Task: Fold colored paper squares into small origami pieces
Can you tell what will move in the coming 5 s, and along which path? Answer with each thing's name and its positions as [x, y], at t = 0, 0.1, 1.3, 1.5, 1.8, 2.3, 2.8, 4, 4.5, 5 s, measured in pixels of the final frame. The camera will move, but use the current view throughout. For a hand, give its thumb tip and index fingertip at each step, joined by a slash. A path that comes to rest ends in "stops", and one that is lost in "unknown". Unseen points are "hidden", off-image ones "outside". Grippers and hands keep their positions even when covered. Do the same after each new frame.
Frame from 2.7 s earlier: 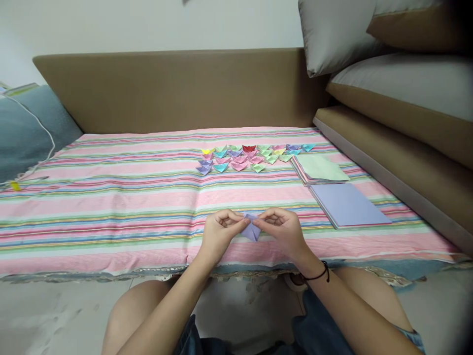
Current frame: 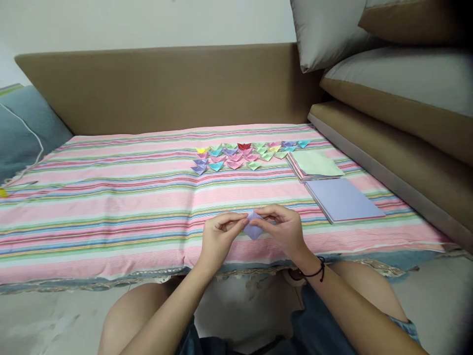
small folded lavender paper: [253, 226] [253, 226] [253, 235] [254, 234] [257, 227] [257, 222] [253, 221] [243, 224] [243, 226] [246, 228]
left hand: [249, 221]/[248, 217] [249, 221]/[248, 217] [251, 222]/[235, 207] [251, 222]/[234, 208] [251, 224]/[235, 209] [259, 234]/[249, 215] [250, 215]/[248, 220] [242, 218]/[238, 215] [242, 218]/[241, 219] [246, 218]/[241, 220]
right hand: [251, 221]/[254, 214] [252, 221]/[254, 209] [249, 228]/[255, 203] [250, 227]/[256, 203] [253, 220]/[261, 199] [257, 212]/[267, 198] [254, 216]/[256, 202] [249, 224]/[252, 216] [249, 224]/[251, 225] [250, 221]/[254, 219]

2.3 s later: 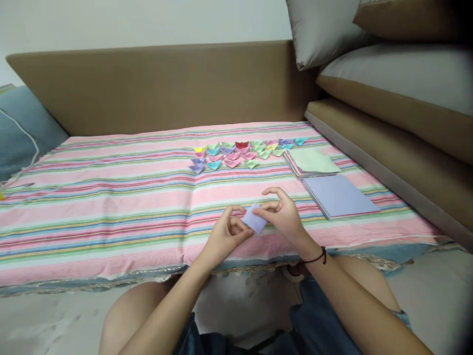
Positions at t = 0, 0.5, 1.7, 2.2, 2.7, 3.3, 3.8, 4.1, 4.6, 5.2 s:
small folded lavender paper: [255, 219] [251, 219] [241, 221] [240, 223] [244, 225] [244, 226] [244, 223] [238, 217] [240, 220] [249, 215]
left hand: [256, 231]/[247, 213] [247, 213]/[246, 218] [240, 215]/[236, 213] [240, 216]/[239, 217] [243, 216]/[239, 218] [245, 218]/[242, 220] [240, 212]/[238, 222] [234, 208]/[231, 215] [236, 210]/[235, 217] [242, 212]/[244, 223]
right hand: [255, 210]/[265, 196] [252, 213]/[254, 200] [247, 221]/[250, 214] [246, 221]/[249, 222] [247, 219]/[251, 216] [246, 221]/[249, 219] [248, 215]/[251, 222] [243, 226]/[243, 224] [243, 220]/[245, 217] [247, 217]/[246, 215]

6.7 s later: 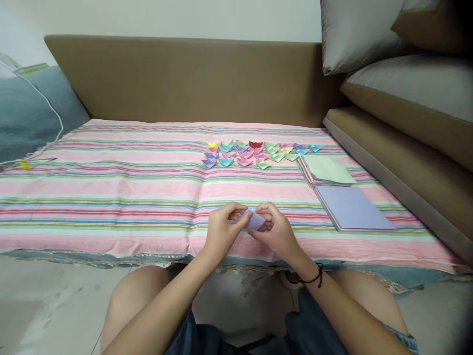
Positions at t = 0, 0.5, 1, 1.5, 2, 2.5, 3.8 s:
left hand: [251, 214]/[250, 210] [249, 213]/[250, 210] [249, 213]/[250, 212] [249, 212]/[250, 214] [251, 210]/[248, 211] [247, 209]/[245, 211] [251, 211]/[241, 198]

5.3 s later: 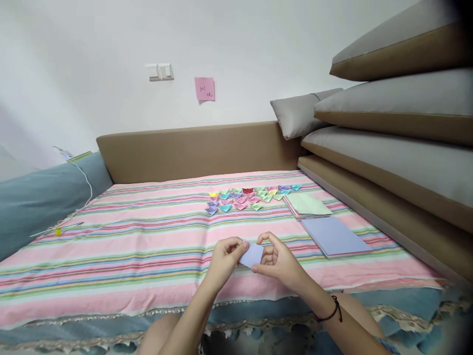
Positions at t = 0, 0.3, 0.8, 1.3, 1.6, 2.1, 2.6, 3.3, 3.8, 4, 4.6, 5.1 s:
small folded lavender paper: [252, 255] [246, 241] [249, 233] [249, 240] [251, 241] [254, 239] stops
left hand: [250, 243]/[247, 255] [245, 226]/[241, 241] [248, 241]/[248, 235] [246, 238]/[246, 240] [249, 236]/[246, 238] [249, 236]/[247, 238] [248, 235]/[236, 232] [248, 238]/[242, 229] [245, 238]/[245, 236] [246, 239]/[246, 237] [248, 236]/[247, 237] [248, 235]/[247, 237]
right hand: [252, 269]/[260, 246] [245, 253]/[252, 233] [249, 241]/[248, 231] [255, 236]/[247, 236] [250, 237]/[250, 237] [251, 234]/[253, 234] [250, 235]/[261, 227] [251, 235]/[261, 226] [249, 236]/[250, 232] [251, 235]/[253, 237] [251, 233]/[254, 238] [252, 233]/[262, 227]

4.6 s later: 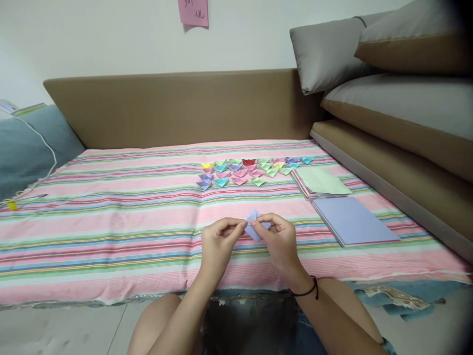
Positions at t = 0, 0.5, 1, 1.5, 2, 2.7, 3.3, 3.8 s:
left hand: [247, 225]/[246, 225] [247, 223]/[246, 225] [251, 225]/[228, 213] [246, 225]/[223, 215] [248, 227]/[226, 213] [245, 225]/[248, 220] [250, 237]/[252, 224] [246, 231]/[251, 224]
right hand: [252, 220]/[255, 226] [253, 221]/[267, 211] [254, 221]/[268, 210] [250, 225]/[263, 210] [252, 225]/[268, 210] [257, 221]/[258, 216] [258, 233]/[253, 226] [258, 231]/[253, 225]

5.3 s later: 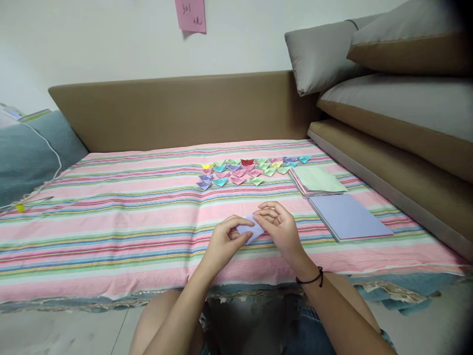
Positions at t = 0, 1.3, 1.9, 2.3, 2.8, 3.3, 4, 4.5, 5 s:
small folded lavender paper: [251, 228] [244, 222] [245, 223] [244, 224] [242, 235] [243, 237] [245, 239] [250, 238] [251, 236]
left hand: [253, 232]/[254, 227] [248, 227]/[249, 228] [250, 228]/[249, 226] [251, 232]/[250, 217] [244, 225]/[243, 223] [244, 227]/[245, 226] [246, 227]/[246, 227] [249, 230]/[250, 224] [250, 230]/[248, 223]
right hand: [256, 216]/[261, 208] [253, 227]/[251, 223] [253, 226]/[249, 216] [254, 225]/[249, 217] [253, 233]/[245, 225] [253, 235]/[244, 227] [250, 234]/[250, 230] [251, 229]/[253, 228] [251, 227]/[253, 222]

